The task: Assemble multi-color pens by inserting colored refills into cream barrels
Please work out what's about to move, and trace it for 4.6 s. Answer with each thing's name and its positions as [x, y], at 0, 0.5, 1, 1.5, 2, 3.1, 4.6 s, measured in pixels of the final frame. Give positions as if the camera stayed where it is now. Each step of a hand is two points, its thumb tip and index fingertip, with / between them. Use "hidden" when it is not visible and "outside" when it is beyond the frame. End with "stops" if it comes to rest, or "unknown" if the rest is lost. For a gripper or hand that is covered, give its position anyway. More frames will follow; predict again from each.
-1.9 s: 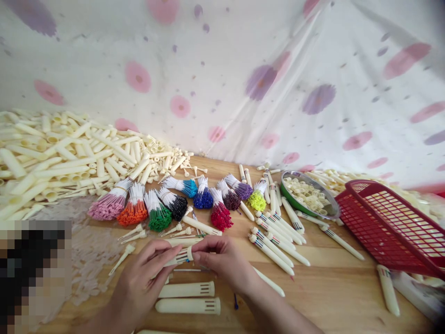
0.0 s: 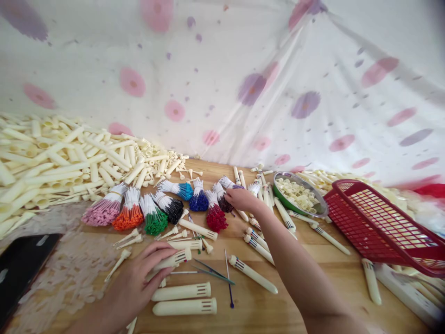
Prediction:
cream slotted pen barrel: [174, 259] [174, 260] [174, 261] [174, 260] [168, 251] [175, 260] [174, 264]
brown-tipped refill: hidden hidden [230, 210] [227, 203] [227, 238] [205, 258] [190, 259]
left hand: [169, 267]/[176, 253] [169, 267]/[177, 253] [171, 267]/[179, 253] [169, 266]/[177, 253] [164, 257]/[171, 246] [168, 265]/[179, 252] [170, 269]/[179, 254]
right hand: [226, 195]/[228, 201] [228, 200]/[232, 208] [232, 209]/[233, 217] [227, 207]/[231, 214] [231, 235]/[241, 252] [220, 253]/[235, 256] [199, 263]/[187, 260]

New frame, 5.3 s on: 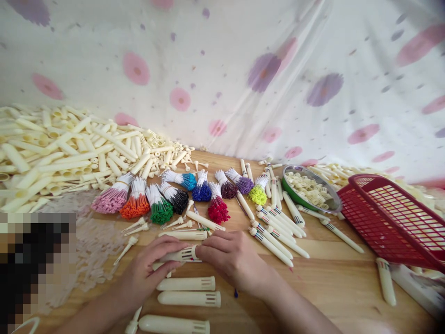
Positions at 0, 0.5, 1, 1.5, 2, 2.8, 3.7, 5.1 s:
cream slotted pen barrel: [179, 255] [178, 256] [179, 257] [174, 244] [174, 243] [174, 244] [174, 245] [176, 246]
purple-tipped refill: hidden hidden hidden hidden hidden hidden [246, 187] [205, 246]
left hand: [178, 259]/[188, 247] [179, 257]/[185, 249] [178, 260]/[186, 250] [171, 249]/[174, 238] [171, 249]/[175, 238] [169, 249]/[174, 238] [170, 250]/[175, 239] [172, 249]/[179, 241]
right hand: [203, 254]/[195, 258] [199, 256]/[193, 264] [198, 261]/[193, 266] [228, 206]/[227, 209] [242, 184]/[240, 182] [244, 183]/[244, 183] [248, 189]/[251, 195] [216, 245]/[223, 252]

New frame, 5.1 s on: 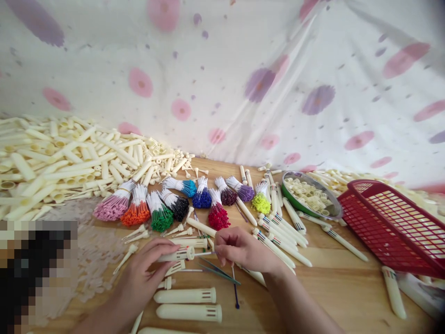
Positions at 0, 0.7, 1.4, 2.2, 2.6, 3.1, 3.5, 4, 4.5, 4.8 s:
cream slotted pen barrel: [177, 254] [177, 257] [178, 256] [176, 255] [176, 255] [179, 263] [179, 264] [178, 259] stops
purple-tipped refill: [205, 253] [197, 254] [198, 252] [193, 253] hidden hidden hidden hidden hidden hidden
left hand: [173, 257]/[179, 249] [174, 260]/[181, 251] [175, 260]/[180, 251] [175, 258]/[180, 250] [174, 256]/[180, 249] [178, 264]/[183, 256] [180, 268]/[186, 257] [176, 261]/[182, 252] [175, 259]/[182, 253] [171, 259]/[184, 253]
right hand: [217, 252]/[224, 260] [197, 250]/[206, 265] [202, 254]/[199, 255] [195, 258]/[187, 259] [195, 256]/[188, 262] [197, 264]/[192, 269] [200, 265]/[193, 269] [197, 262]/[189, 266] [194, 259]/[190, 268] [195, 262]/[192, 273]

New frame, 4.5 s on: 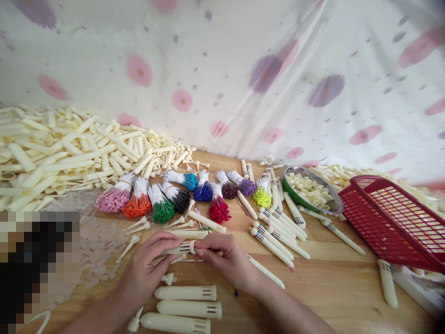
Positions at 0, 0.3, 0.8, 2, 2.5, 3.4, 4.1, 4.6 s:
cream slotted pen barrel: [179, 248] [179, 249] [179, 248] [171, 240] [172, 242] [177, 247] [181, 251] [177, 246]
yellow-tipped refill: hidden hidden hidden hidden [264, 192] [212, 248] [202, 250] [199, 245]
left hand: [177, 250]/[184, 244] [172, 249]/[185, 244] [173, 248]/[183, 244] [170, 244]/[174, 235] [170, 244]/[176, 237] [171, 248]/[178, 244] [176, 251]/[185, 246] [172, 249]/[178, 244]
right hand: [195, 250]/[191, 258] [196, 252]/[193, 263] [196, 260]/[191, 259] [260, 188]/[267, 191] [263, 193]/[262, 201] [227, 247]/[240, 256] [209, 233]/[206, 256] [207, 245]/[202, 252]

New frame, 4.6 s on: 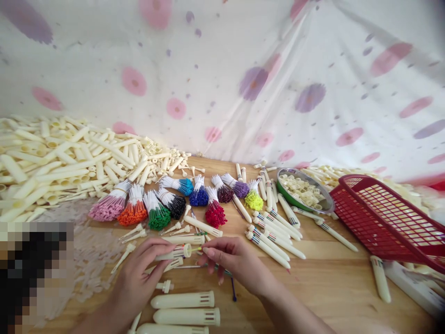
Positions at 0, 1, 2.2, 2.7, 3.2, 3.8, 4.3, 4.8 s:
cream slotted pen barrel: [174, 252] [176, 254] [175, 250] [160, 243] [154, 253] [160, 247] [162, 247] [169, 253]
cream pen cap with stem: [211, 243] [211, 243] [211, 243] [211, 243] [211, 243] [211, 243] [217, 240] [203, 253]
left hand: [168, 256]/[175, 250] [169, 255]/[178, 251] [167, 251]/[177, 249] [164, 246]/[155, 244] [159, 249]/[153, 249] [153, 244]/[152, 243] [157, 248]/[156, 245] [164, 255]/[168, 252]
right hand: [203, 249]/[198, 257] [195, 252]/[189, 255] [193, 258]/[185, 256] [222, 221]/[225, 238] [213, 231]/[223, 248] [216, 234]/[220, 240] [222, 243]/[222, 242] [210, 256]/[205, 248]

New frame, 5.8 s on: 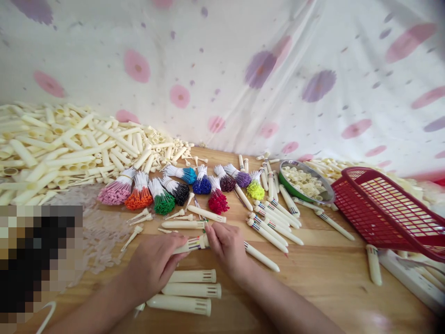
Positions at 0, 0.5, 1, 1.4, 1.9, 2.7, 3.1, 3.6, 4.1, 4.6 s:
cream slotted pen barrel: [186, 246] [188, 244] [185, 257] [185, 249] [193, 241] [196, 235] [195, 231] [196, 243] [195, 242] [200, 245]
cream pen cap with stem: [205, 240] [205, 238] [204, 242] [201, 237] [212, 228] [215, 221] [211, 211] [200, 212] [202, 211] [210, 217]
left hand: [182, 252]/[189, 243] [183, 249]/[192, 243] [193, 253]/[185, 258] [193, 251]/[189, 252] [192, 247]/[188, 262] [191, 241]/[189, 248] [195, 241]/[194, 244] [198, 249]/[201, 227] [197, 249]/[202, 248] [199, 251]/[204, 246]
right hand: [207, 225]/[211, 246] [205, 218]/[206, 241] [202, 226]/[207, 244] [198, 220]/[206, 240] [207, 212]/[216, 231] [212, 202]/[216, 224] [226, 197]/[218, 216] [206, 213]/[187, 226] [206, 220]/[190, 223] [215, 203]/[197, 219]

